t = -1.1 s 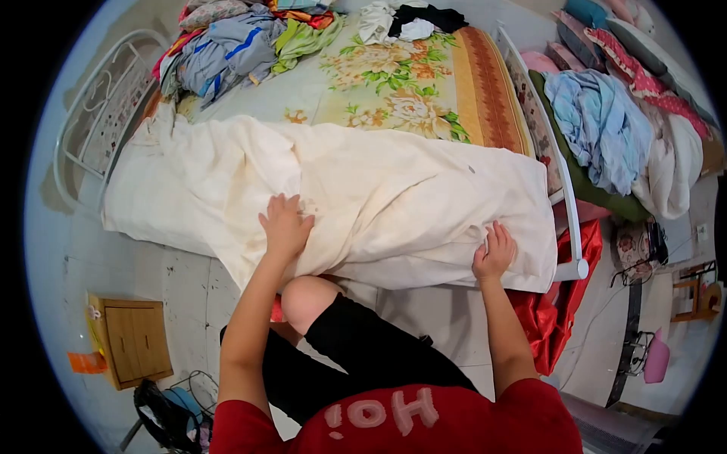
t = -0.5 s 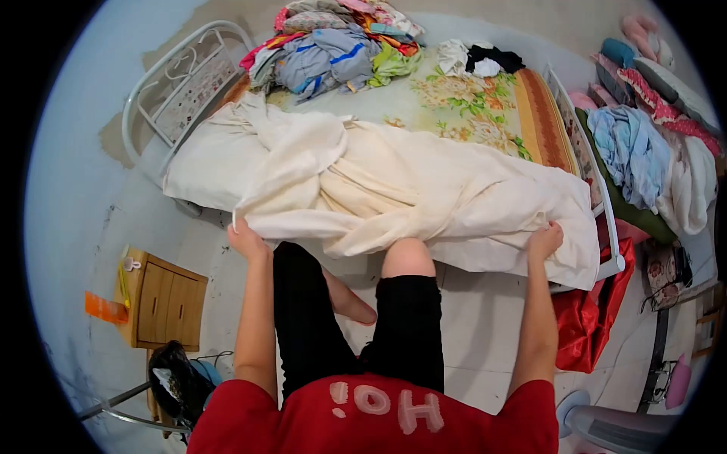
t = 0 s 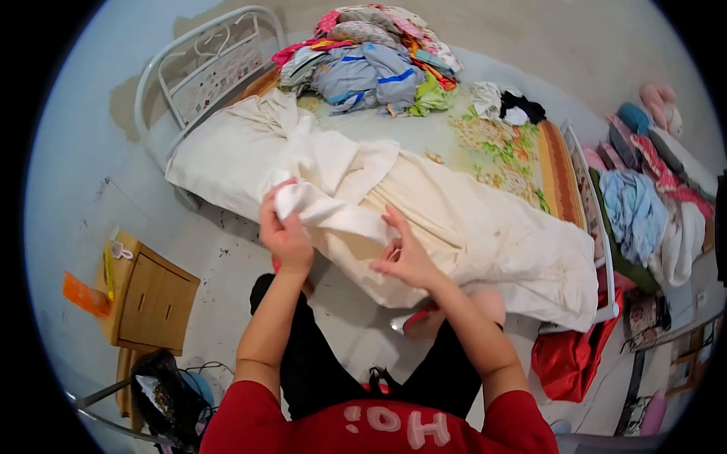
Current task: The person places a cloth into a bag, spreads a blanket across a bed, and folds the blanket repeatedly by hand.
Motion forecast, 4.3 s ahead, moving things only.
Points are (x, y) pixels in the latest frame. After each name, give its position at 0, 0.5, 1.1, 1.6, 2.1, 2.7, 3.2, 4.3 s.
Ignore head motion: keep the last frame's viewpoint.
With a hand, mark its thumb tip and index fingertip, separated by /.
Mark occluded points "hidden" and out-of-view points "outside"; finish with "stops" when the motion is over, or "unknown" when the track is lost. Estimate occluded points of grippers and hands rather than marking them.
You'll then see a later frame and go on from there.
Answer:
cream white blanket: (381, 216) (330, 191) (301, 171) (299, 176) (295, 171) (293, 175) (327, 181) (360, 189)
left hand: (283, 211)/(286, 195) (308, 174)/(297, 173) (290, 164)/(299, 154) (274, 158)/(265, 149) (272, 151)/(277, 153) (211, 150)/(202, 153) (297, 234)/(309, 208) (331, 163)/(339, 155)
right hand: (377, 256)/(387, 213) (374, 172)/(383, 171) (305, 215)/(314, 188) (369, 187)/(384, 173) (361, 168)/(365, 169) (349, 189)/(359, 181) (370, 235)/(370, 225) (387, 219)/(402, 200)

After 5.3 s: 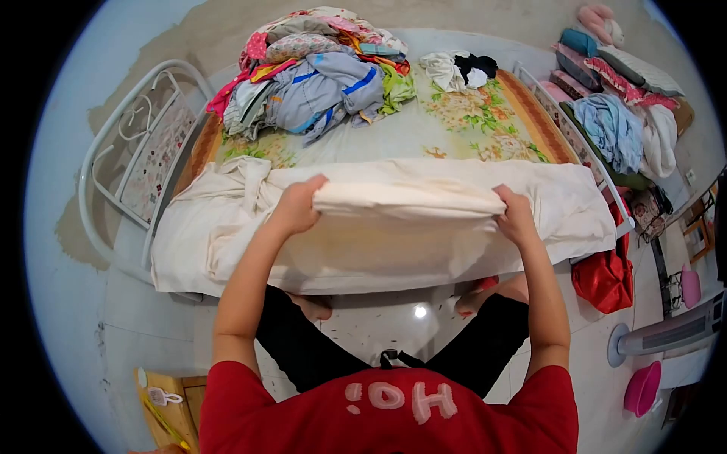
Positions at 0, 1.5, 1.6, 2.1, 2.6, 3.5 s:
cream white blanket: (386, 221) (383, 235) (382, 231) (344, 227) (296, 230) (255, 255)
left hand: (325, 202)/(327, 186) (327, 299)/(327, 288) (330, 267)/(334, 255) (344, 240)/(337, 214) (247, 213)/(237, 207) (147, 260)/(155, 258)
right hand: (494, 206)/(492, 195) (487, 278)/(487, 274) (487, 246)/(488, 243) (427, 235)/(436, 213) (379, 245)/(385, 229) (271, 247)/(269, 234)

